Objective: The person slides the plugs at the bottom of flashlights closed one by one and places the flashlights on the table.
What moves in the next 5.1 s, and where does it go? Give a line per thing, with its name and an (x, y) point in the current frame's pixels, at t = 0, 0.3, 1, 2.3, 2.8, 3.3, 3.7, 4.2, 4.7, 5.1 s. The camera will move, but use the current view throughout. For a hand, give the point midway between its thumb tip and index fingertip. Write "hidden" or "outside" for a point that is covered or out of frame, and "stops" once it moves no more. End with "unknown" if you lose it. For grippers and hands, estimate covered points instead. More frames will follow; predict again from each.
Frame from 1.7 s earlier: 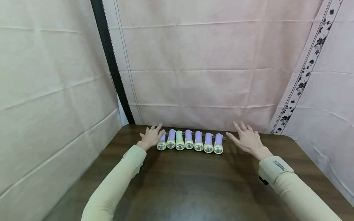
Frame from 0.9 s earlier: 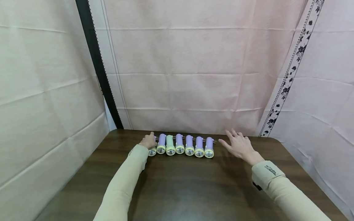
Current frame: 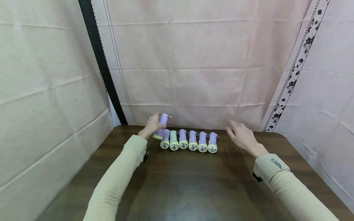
purple flashlight with yellow rim: (161, 126) (168, 126) (178, 126) (193, 123) (193, 126) (195, 128) (179, 123) (158, 138) hidden hidden
left hand: (161, 120) (169, 122) (178, 123) (193, 122) (194, 126) (197, 127) (181, 119) (161, 128) (158, 133) (158, 133)
right hand: (227, 124) (229, 126) (222, 121) (202, 123) (200, 126) (202, 126) (203, 125) (208, 131) (211, 132) (212, 133)

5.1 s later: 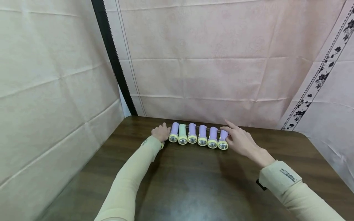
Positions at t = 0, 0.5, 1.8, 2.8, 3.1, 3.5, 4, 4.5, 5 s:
purple flashlight with yellow rim: (174, 133) (175, 133) (186, 119) (199, 126) (198, 126) (199, 124) (200, 125) (204, 123) (192, 124)
left hand: (166, 128) (173, 123) (186, 116) (199, 122) (199, 122) (199, 121) (202, 120) (203, 118) (194, 117)
right hand: (223, 132) (225, 134) (226, 127) (210, 127) (209, 126) (209, 124) (208, 122) (209, 119) (212, 118)

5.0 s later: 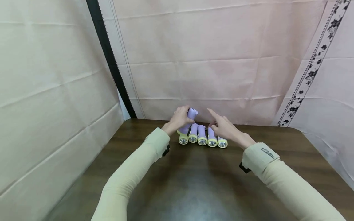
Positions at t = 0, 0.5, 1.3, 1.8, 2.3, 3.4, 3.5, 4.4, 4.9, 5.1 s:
purple flashlight with yellow rim: (189, 121) (175, 131) (174, 140) (173, 140) (173, 141) (172, 141) (172, 141) (171, 133) stops
left hand: (192, 116) (179, 121) (177, 132) (176, 133) (177, 132) (176, 132) (176, 132) (185, 129) stops
right hand: (208, 117) (210, 122) (212, 125) (212, 126) (213, 128) (214, 132) (214, 132) (217, 133) stops

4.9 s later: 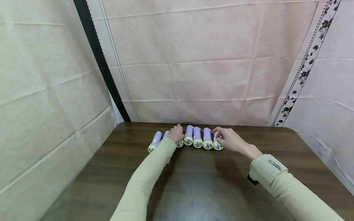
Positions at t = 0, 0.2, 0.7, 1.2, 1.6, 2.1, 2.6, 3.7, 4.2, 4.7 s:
mint green flashlight: (180, 138) (181, 138) (183, 138) (181, 134) (183, 127) (185, 130) (190, 129) (195, 130) stops
left hand: (180, 131) (181, 131) (183, 132) (182, 130) (183, 125) (185, 127) (191, 128) (197, 129) stops
right hand: (214, 135) (215, 135) (216, 136) (216, 134) (218, 125) (212, 130) (207, 130) stops

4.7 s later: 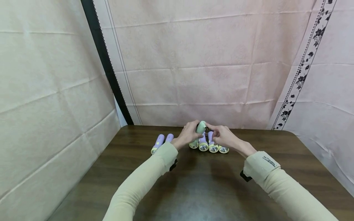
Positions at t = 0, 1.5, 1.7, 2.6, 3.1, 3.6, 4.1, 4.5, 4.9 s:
mint green flashlight: (199, 131) (193, 137) (186, 136) (181, 144) (182, 144) (182, 144) (180, 141) stops
purple flashlight with yellow rim: (194, 143) (194, 143) (194, 143) (194, 143) (194, 143) (194, 143) (198, 137) (200, 139) (200, 140)
left hand: (202, 131) (196, 130) (190, 128) (182, 138) (183, 139) (184, 135) (195, 131) (196, 134) (196, 135)
right hand: (209, 131) (208, 132) (210, 131) (216, 133) (218, 134) (221, 133) (224, 134) stops

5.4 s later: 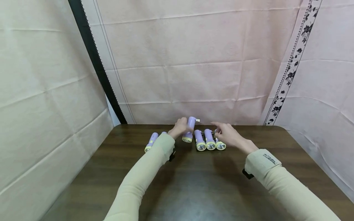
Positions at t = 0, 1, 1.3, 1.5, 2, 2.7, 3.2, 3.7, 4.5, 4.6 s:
purple flashlight with yellow rim: (190, 130) (191, 134) (191, 136) (191, 136) (193, 137) (182, 139) (182, 143) (182, 143) (180, 137) (180, 137)
left hand: (189, 128) (192, 133) (193, 135) (194, 135) (195, 135) (185, 133) (184, 138) (183, 137) (196, 133) (197, 133)
right hand: (212, 128) (204, 131) (203, 131) (203, 131) (203, 132) (203, 134) (205, 136) (207, 137) (213, 137) (215, 137)

